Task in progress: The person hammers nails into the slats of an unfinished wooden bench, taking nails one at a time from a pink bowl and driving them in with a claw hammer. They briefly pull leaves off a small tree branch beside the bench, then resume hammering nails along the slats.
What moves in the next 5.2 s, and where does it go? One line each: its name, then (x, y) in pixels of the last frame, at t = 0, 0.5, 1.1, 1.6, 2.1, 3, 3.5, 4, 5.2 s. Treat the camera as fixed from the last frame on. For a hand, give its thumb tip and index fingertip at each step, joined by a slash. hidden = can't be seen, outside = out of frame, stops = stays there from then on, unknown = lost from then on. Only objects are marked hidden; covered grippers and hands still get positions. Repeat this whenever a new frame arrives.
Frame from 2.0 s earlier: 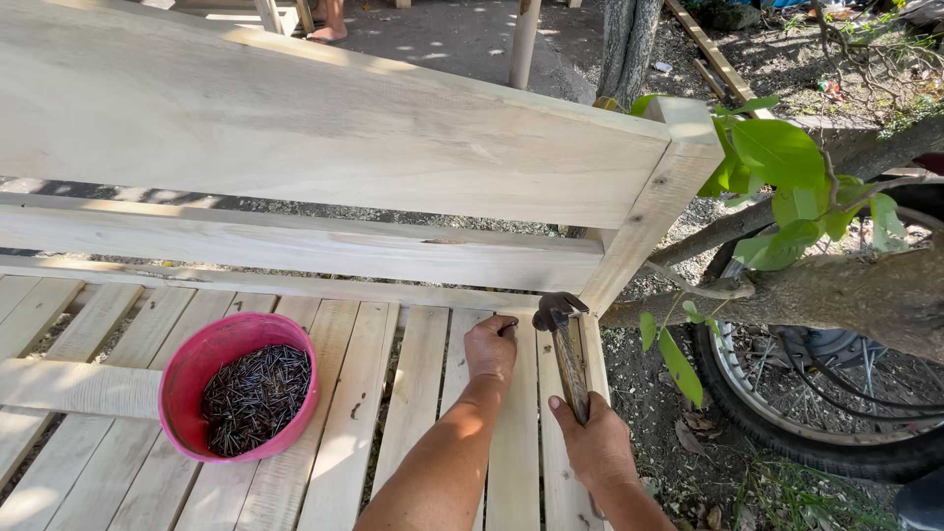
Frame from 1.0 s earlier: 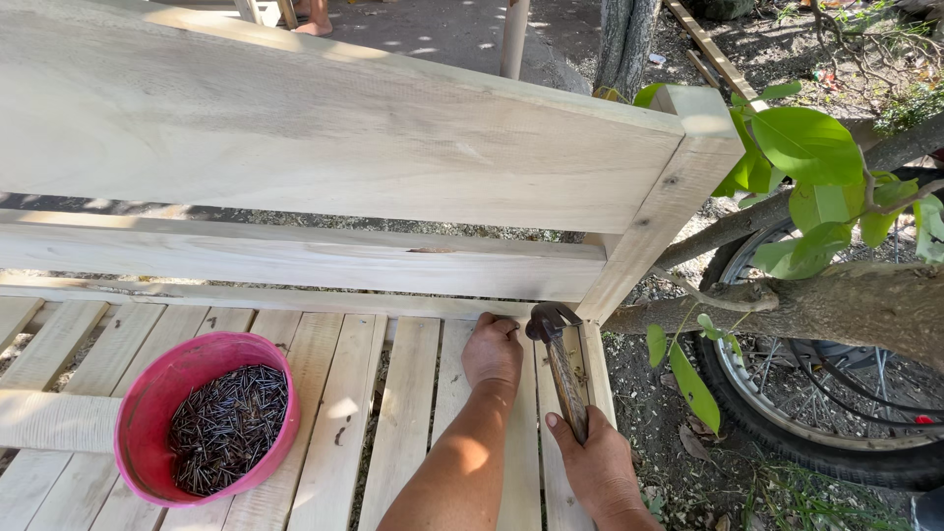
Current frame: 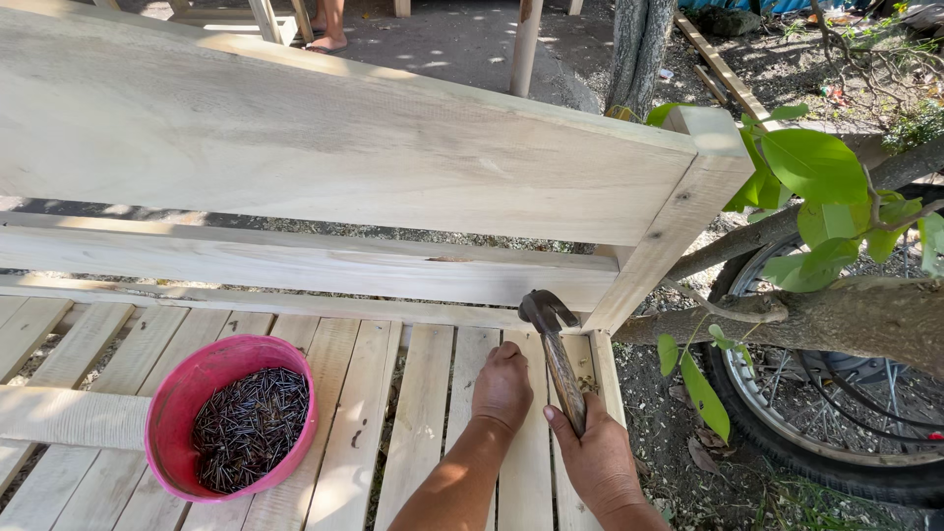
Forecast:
claw hammer with wooden handle: (561, 364) (560, 367) (559, 365) (554, 365) (498, 351) (519, 343) (530, 351) (536, 355) (610, 385)
small bunch of nails: hidden hidden hidden hidden hidden hidden (289, 361) (286, 354) (580, 385)
left hand: (520, 370)/(523, 372) (524, 373)/(527, 374) (523, 368)/(528, 366) (519, 368)/(520, 357) (322, 331)/(324, 328) (324, 354)/(322, 348) (312, 343)/(312, 335) (310, 353)/(294, 321) (545, 354)/(548, 349)
right hand: (549, 413)/(574, 422) (551, 412)/(577, 416) (551, 406)/(579, 421) (543, 409)/(567, 431) (486, 394)/(513, 417) (507, 392)/(533, 419) (517, 399)/(548, 427) (520, 401)/(548, 433) (595, 422)/(619, 448)

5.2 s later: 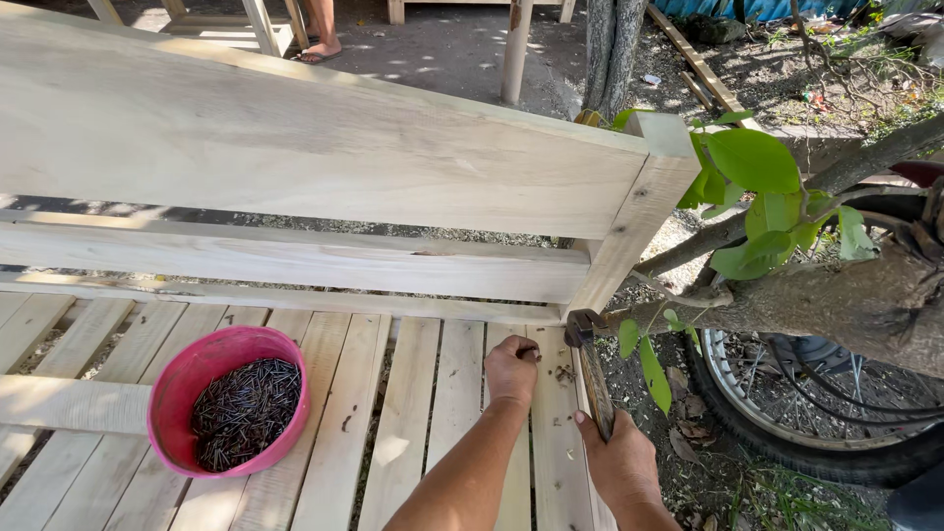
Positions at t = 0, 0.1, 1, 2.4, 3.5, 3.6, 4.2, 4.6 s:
single dark nail: (527, 350) (529, 347) (555, 338) (549, 339) hidden hidden hidden hidden
left hand: (532, 351)/(535, 346) (538, 347)/(539, 342) (551, 345)/(553, 341) (548, 350)/(548, 341) (575, 407)/(576, 391) (576, 411)/(574, 403) (532, 422)/(536, 421) (577, 432)/(581, 425)

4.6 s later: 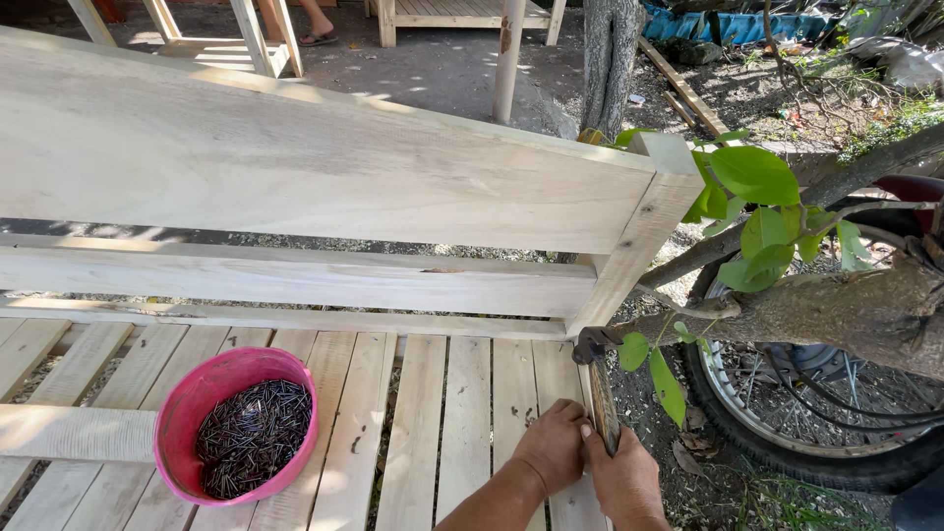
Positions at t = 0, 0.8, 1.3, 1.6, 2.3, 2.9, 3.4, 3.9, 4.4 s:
claw hammer with wooden handle: (600, 394) (594, 392) (602, 391) (594, 368) (588, 369) (586, 379) (604, 384) (612, 389) (593, 395)
left hand: (580, 447)/(584, 440) (544, 422)/(543, 387) (530, 420)/(544, 384) (532, 420)/(544, 384) (532, 418)/(544, 385) (534, 419)/(543, 386) (531, 411)/(546, 387) (587, 508)/(584, 493) outside
right hand: (586, 429)/(606, 454) (580, 427)/(604, 456) (588, 425)/(611, 450) (579, 409)/(607, 430) (569, 404)/(599, 424) (569, 417)/(596, 441) (587, 420)/(610, 448) (592, 427)/(617, 453) (576, 434)/(599, 456)

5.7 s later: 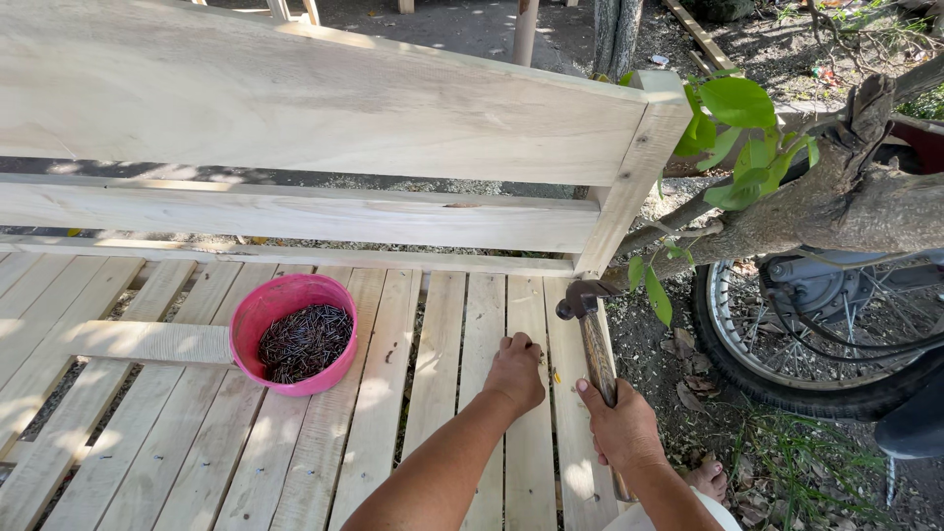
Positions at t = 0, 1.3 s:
small bunch of nails: (534, 354) (552, 372)
left hand: (525, 382)/(534, 362) (545, 392)/(554, 384)

